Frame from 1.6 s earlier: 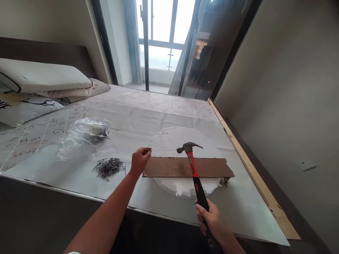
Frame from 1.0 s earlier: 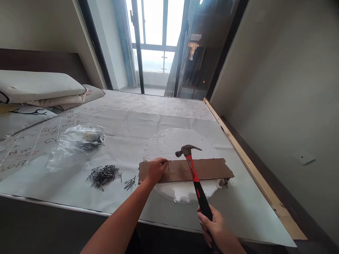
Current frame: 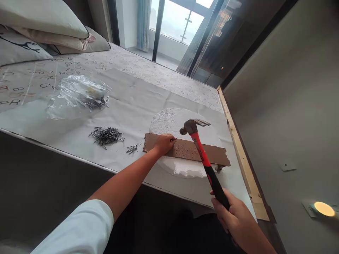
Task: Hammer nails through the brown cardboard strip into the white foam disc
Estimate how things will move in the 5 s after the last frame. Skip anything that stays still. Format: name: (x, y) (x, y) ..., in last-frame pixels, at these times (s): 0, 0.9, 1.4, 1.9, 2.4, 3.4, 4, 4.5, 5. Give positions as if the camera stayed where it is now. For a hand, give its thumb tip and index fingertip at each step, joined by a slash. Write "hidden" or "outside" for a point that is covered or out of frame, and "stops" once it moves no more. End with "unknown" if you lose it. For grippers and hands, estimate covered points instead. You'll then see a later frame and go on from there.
red and black claw hammer: (206, 161) (200, 160) (193, 167) (204, 166) (204, 164) (206, 164) (210, 161) (201, 164) (198, 166)
small dark nail: hidden hidden hidden hidden (168, 131) (179, 141) (179, 141) (178, 142) hidden
left hand: (175, 140)/(177, 142) (167, 134)/(172, 132) (135, 135)/(136, 135) (130, 150)/(132, 148) (169, 132)/(169, 132) (180, 139)/(181, 140) (180, 139)/(180, 141) (179, 140)/(180, 142) (161, 124)/(165, 120)
right hand: (210, 197)/(209, 200) (202, 192)/(203, 199) (195, 192)/(195, 197) (199, 186)/(199, 187) (201, 186)/(200, 187) (210, 193)/(209, 196) (211, 193)/(209, 198) (206, 190)/(206, 197) (202, 193)/(203, 199)

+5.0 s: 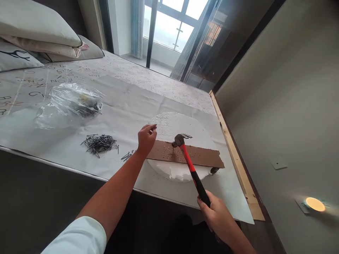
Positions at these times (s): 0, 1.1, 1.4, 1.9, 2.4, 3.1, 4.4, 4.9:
red and black claw hammer: (193, 171) (201, 170) (203, 170) (208, 171) (204, 171) (210, 166) (204, 168) (198, 172)
small dark nail: hidden hidden (136, 131) (180, 144) (180, 146) (178, 148) (177, 150) hidden
left hand: (155, 130)/(159, 126) (124, 158)/(124, 158) (135, 134)/(136, 132) (179, 144)/(181, 145) (180, 145)/(180, 145) (179, 146)/(179, 147) (161, 131)/(166, 127) (128, 139)/(129, 138)
right hand: (198, 199)/(199, 206) (198, 193)/(196, 194) (200, 192)/(198, 194) (206, 193)/(203, 196) (206, 199)/(204, 205) (212, 198)/(209, 202) (204, 197)/(204, 205) (197, 195)/(196, 199)

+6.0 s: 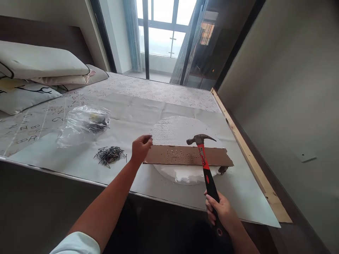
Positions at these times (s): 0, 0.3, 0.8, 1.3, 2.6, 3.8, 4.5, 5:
red and black claw hammer: (207, 170) (213, 171) (215, 172) (208, 171) (211, 168) (209, 175) (220, 175) (220, 176)
small dark nail: (151, 138) (183, 146) (186, 147) (184, 148) (183, 151) hidden hidden hidden
left hand: (152, 140)/(152, 138) (182, 146)/(184, 147) (186, 146)/(187, 146) (186, 147)/(187, 149) (179, 146)/(183, 143) (128, 160)/(127, 159) (187, 146)/(188, 146) (190, 147)/(191, 146)
right hand: (206, 194)/(205, 196) (212, 195)/(210, 197) (214, 195)/(213, 199) (214, 198)/(214, 204) (213, 201)/(213, 206) (209, 199)/(208, 201) (219, 198)/(216, 200) (220, 200)/(218, 203)

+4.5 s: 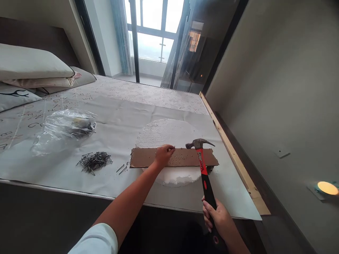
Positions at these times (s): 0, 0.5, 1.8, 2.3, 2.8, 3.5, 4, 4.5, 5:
red and black claw hammer: (204, 176) (205, 177) (201, 169) (195, 174) (191, 171) (192, 170) (198, 167) (201, 169) (204, 168)
small dark nail: hidden hidden hidden hidden hidden hidden (150, 146) (171, 149) (182, 149)
left hand: (174, 149)/(175, 149) (178, 150)/(179, 149) (176, 153)/(178, 153) (147, 139)/(151, 134) (121, 157)/(121, 157) (120, 166)/(120, 166) (149, 148)/(149, 147) (172, 148)/(172, 150) (181, 147)/(183, 148)
right hand: (203, 199)/(202, 201) (205, 201)/(204, 204) (205, 199)/(208, 208) (199, 199)/(202, 206) (189, 194)/(191, 196) (191, 193)/(192, 194) (197, 191)/(196, 193) (202, 192)/(199, 194) (205, 192)/(203, 194)

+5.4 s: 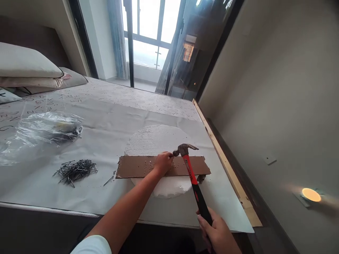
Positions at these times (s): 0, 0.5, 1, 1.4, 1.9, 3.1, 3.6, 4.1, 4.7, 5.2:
red and black claw hammer: (194, 183) (200, 180) (199, 180) (201, 181) (191, 189) hidden hidden hidden (204, 179) (197, 186)
left hand: (174, 157)/(175, 157) (173, 159)/(175, 159) (172, 159)/(174, 159) (167, 155)/(171, 150) (106, 177)/(110, 175) (173, 157)/(175, 157) (176, 159)/(177, 159) (175, 159)/(177, 160) (175, 159)/(176, 159) (173, 160)/(175, 162)
right hand: (198, 213)/(196, 216) (204, 215)/(204, 216) (200, 212)/(201, 219) (203, 212)/(202, 216) (196, 222)/(197, 226) unknown

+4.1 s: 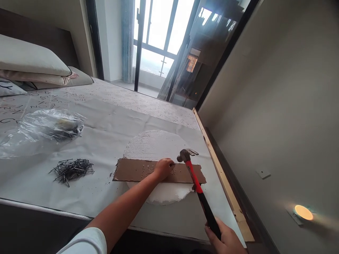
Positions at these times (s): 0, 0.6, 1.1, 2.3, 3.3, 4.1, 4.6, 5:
red and black claw hammer: hidden (201, 188) (194, 195) (143, 194) (102, 183) (107, 181) stops
brown cardboard strip: (159, 171) (159, 171) (159, 171) (159, 171) (159, 171) (162, 172) (164, 175) (162, 181)
white foam disc: (158, 167) (158, 167) (158, 167) (158, 167) (158, 167) (162, 165) (165, 169) (164, 175)
left hand: (174, 166)/(176, 167) (173, 166)/(175, 167) (172, 167)/(173, 169) (154, 193)/(151, 188) (112, 176)/(106, 176) (119, 164)/(121, 162) (119, 160)/(122, 158) (116, 166)/(118, 165)

